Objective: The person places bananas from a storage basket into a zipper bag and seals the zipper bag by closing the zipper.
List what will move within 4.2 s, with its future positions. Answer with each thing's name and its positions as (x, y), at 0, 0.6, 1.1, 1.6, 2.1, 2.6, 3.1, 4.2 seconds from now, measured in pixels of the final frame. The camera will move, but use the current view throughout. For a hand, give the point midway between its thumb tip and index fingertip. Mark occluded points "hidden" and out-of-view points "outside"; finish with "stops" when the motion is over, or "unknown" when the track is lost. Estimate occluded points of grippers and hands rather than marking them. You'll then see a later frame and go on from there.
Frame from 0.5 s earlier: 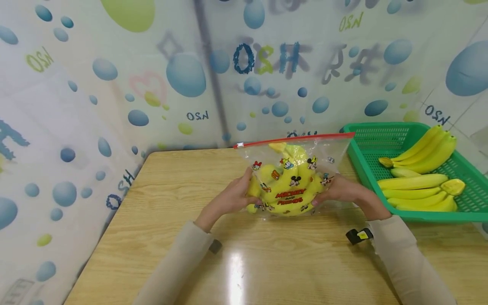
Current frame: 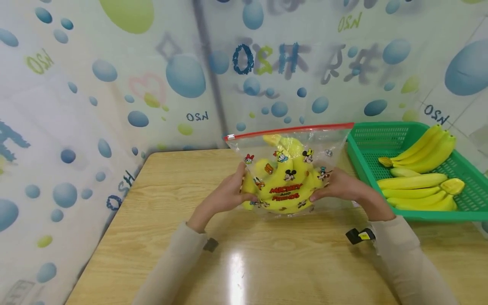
Mickey Mouse zipper bag of bananas: (286, 173) (246, 170) (207, 169) (204, 174) (204, 177) stops
left hand: (251, 185) (217, 180) (181, 179) (174, 185) (174, 186) (174, 186) (175, 185) (170, 180)
right hand: (301, 186) (266, 190) (229, 179) (224, 181) (218, 192) (222, 185) (223, 185) (224, 179)

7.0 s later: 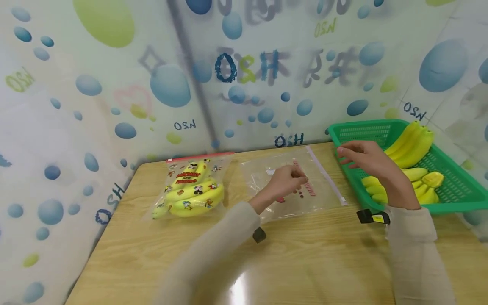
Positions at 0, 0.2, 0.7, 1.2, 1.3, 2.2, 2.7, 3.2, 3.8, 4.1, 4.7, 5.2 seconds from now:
clear bag with pink zipper: (290, 183) (290, 183) (288, 184) (287, 183) (286, 183) (279, 181) (271, 184) (271, 185) (272, 180) (271, 177) (274, 182) (275, 184)
left hand: (304, 179) (315, 178) (323, 181) (317, 179) (315, 179) (303, 173) (291, 178) (289, 177) (272, 169) (263, 170) (271, 169) (275, 169)
right hand: (334, 149) (337, 149) (342, 149) (341, 151) (339, 151) (304, 164) (292, 171) (288, 175) (288, 175) (290, 174) (290, 172) (284, 174)

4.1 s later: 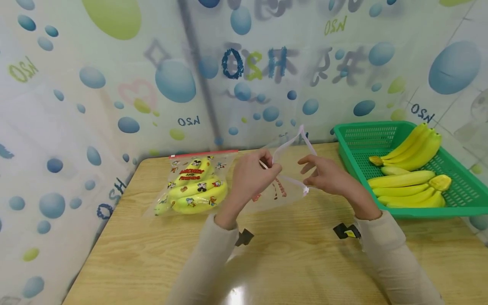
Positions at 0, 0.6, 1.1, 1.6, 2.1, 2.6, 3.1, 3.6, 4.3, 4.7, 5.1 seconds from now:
clear bag with pink zipper: (278, 176) (279, 182) (280, 183) (276, 186) (280, 189) (276, 192) (282, 199) (286, 199) (284, 199) (284, 196) (281, 196)
left hand: (270, 169) (277, 168) (282, 168) (286, 169) (278, 164) (270, 163) (282, 178) (272, 182) (265, 173) (271, 171) (270, 168)
right hand: (296, 173) (296, 171) (289, 173) (290, 176) (295, 176) (299, 175) (295, 176) (299, 174) (304, 169) (299, 169) (298, 162)

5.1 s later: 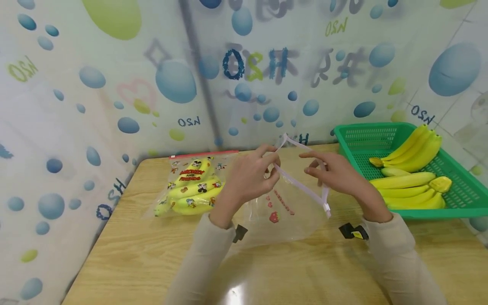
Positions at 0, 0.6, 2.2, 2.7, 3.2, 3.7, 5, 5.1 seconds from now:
bunch of three bananas: (414, 150) (414, 150) (417, 147) (417, 146) (422, 150) (398, 155) (374, 119) (370, 116)
right hand: (298, 163) (343, 135) (371, 159) (371, 160) (371, 153) (373, 135) (392, 90) (390, 86)

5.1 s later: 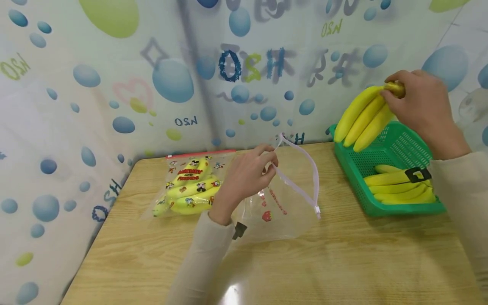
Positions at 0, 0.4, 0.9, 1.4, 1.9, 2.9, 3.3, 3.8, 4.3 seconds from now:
bunch of three bananas: (366, 116) (340, 118) (321, 139) (317, 152) (317, 153) (311, 165) (306, 170) (298, 176) (285, 180)
right hand: (384, 87) (365, 89) (351, 112) (342, 128) (341, 132) (319, 149) (312, 159) (299, 162) (293, 173)

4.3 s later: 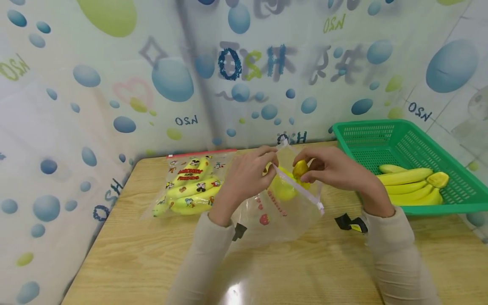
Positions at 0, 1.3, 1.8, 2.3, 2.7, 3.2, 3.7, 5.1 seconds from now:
bunch of three bananas: (285, 181) (271, 191) (266, 194) (263, 198) (260, 199) stops
right hand: (293, 173) (279, 185) (273, 183) (270, 190) (270, 196) (268, 196) (280, 179) (403, 158)

